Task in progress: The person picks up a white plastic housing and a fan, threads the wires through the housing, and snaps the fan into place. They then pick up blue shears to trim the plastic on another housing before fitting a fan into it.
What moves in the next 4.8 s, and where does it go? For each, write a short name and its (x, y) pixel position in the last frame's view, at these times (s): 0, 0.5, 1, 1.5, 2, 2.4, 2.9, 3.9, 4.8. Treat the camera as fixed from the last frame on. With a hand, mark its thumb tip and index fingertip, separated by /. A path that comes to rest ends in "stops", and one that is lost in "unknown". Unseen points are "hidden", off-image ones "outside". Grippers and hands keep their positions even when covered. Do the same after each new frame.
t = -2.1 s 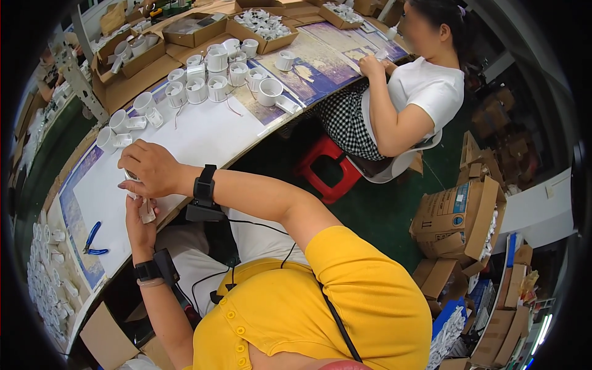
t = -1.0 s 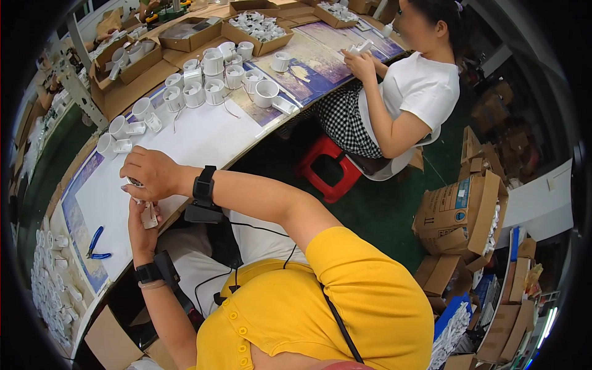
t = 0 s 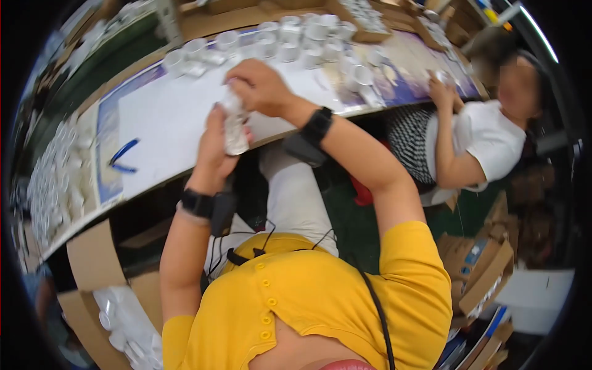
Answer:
white plastic housing with wired fan: (233, 116) (237, 114) (225, 124) (213, 128) (209, 128) (207, 130) (207, 129) (214, 119) (214, 114)
left hand: (215, 107)/(235, 108) (218, 105)/(240, 107) (219, 114)/(232, 115) (217, 122)/(218, 112) (212, 125)/(211, 116) (208, 126)/(208, 116) (208, 127)/(207, 114) (216, 133)/(201, 120) (215, 127)/(212, 125)
right hand: (231, 85)/(229, 83) (238, 84)/(234, 84) (219, 93)/(218, 92) (202, 106)/(206, 99) (198, 109)/(201, 101) (194, 111)/(199, 102) (194, 113)/(196, 98) (204, 102)/(203, 92) (201, 105)/(199, 96)

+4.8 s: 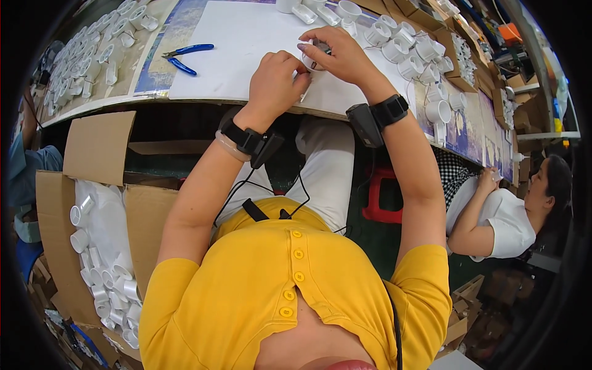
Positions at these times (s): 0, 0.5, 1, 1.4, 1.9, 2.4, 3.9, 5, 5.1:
white plastic housing with wired fan: (311, 65) (311, 68) (313, 74) (309, 89) (301, 96) (300, 95) (298, 84) (299, 95) (298, 95)
left hand: (304, 76)/(301, 73) (303, 87)/(300, 83) (303, 93)/(299, 90) (286, 48)/(303, 59) (282, 48)/(313, 71) (284, 49)/(314, 74) (290, 51)/(298, 59) (303, 114)/(308, 73) (304, 114)/(310, 73)
right hand: (305, 49)/(305, 39) (305, 50)/(305, 46) (312, 59)/(308, 53) (315, 58)/(301, 64) (297, 66)/(295, 65) (298, 65)/(292, 64) (306, 89)/(313, 88) (313, 81)/(315, 72) (313, 81)/(316, 70)

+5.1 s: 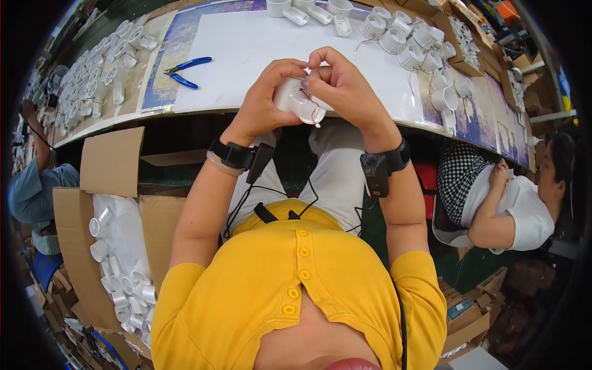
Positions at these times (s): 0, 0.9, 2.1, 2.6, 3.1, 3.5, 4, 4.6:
white plastic housing with wired fan: (295, 98) (291, 101) (293, 109) (291, 106) (293, 107) (284, 103) (283, 104) (301, 94)
left hand: (304, 115)/(304, 75) (304, 117)/(301, 83) (307, 121)/(298, 84) (307, 118)/(291, 70) (312, 123)/(286, 65) (309, 119)/(285, 81) (305, 113)/(284, 79) (317, 103)/(299, 70)
right hand: (306, 82)/(308, 71) (317, 101)/(306, 95) (317, 70)/(306, 61) (300, 87)/(294, 81) (295, 91)/(291, 86) (302, 79)/(292, 78) (310, 87)/(300, 80) (324, 73)/(312, 72)

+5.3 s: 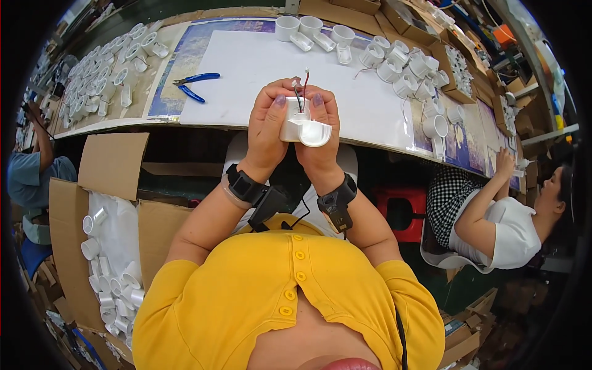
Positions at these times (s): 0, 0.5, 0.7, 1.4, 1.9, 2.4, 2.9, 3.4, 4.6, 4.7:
white plastic housing with wired fan: (301, 120) (301, 124) (296, 124) (299, 127) (295, 127) (296, 128) (292, 128) (304, 122) (292, 102) (289, 102)
left hand: (280, 100)/(293, 96) (281, 100)/(293, 96) (277, 99)/(290, 94) (277, 100)/(292, 103) (276, 102)/(289, 106) (276, 100)/(291, 104) (279, 106)/(293, 109) (280, 98)/(297, 102) (293, 106)/(287, 82) (288, 103)/(284, 83)
right hand: (319, 98)/(305, 95) (322, 101)/(307, 100) (315, 104)/(300, 99) (307, 103)/(302, 107) (305, 102)/(299, 106) (313, 102)/(299, 106) (314, 108)/(302, 105) (329, 103)/(309, 101) (303, 105)/(305, 85) (296, 110)/(302, 86)

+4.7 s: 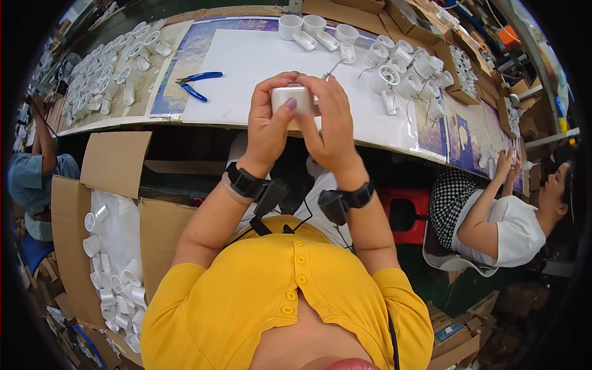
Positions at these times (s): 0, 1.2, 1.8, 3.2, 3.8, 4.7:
white plastic housing with wired fan: (291, 101) (289, 111) (321, 84) (305, 115) (297, 108) (199, 44)
left hand: (291, 102)/(286, 81) (265, 101)/(277, 94) (277, 96)/(260, 72) (326, 132)/(310, 91) (322, 127)/(304, 86) (211, 59)/(200, 49)
right hand: (299, 108)/(305, 84) (286, 117)/(293, 86) (345, 86)/(345, 68) (314, 97)/(306, 94) (315, 83)/(303, 84) (290, 92)/(287, 72)

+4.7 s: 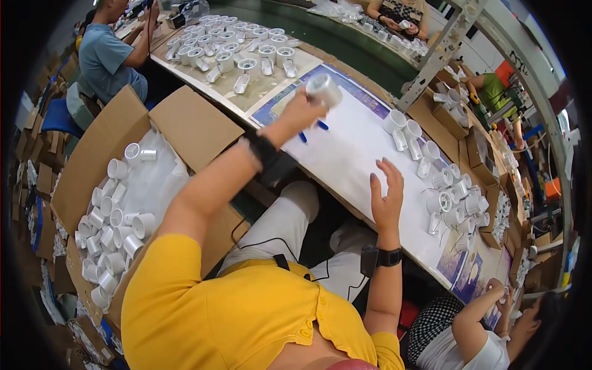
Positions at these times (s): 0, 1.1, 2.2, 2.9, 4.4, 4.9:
white plastic housing with wired fan: (323, 92) (308, 59) stops
white plastic housing with wired fan: (440, 203) (440, 203) (434, 192) (332, 67) (322, 69) (322, 69)
empty white plastic housing: (395, 123) (395, 123) (395, 123) (395, 123) (388, 173) (387, 178)
small white fan with red wires: hidden hidden hidden hidden (434, 217) (413, 200)
left hand: (325, 111)/(319, 95) (360, 89)/(358, 59) (407, 172)/(410, 138) (335, 75)/(333, 56) (371, 182)/(374, 157) (368, 189)/(373, 152)
right hand: (371, 179)/(378, 163) (356, 191)/(360, 185) (421, 213)/(436, 210) (372, 181)/(380, 167) (426, 215)/(438, 213) (423, 207)/(416, 196)

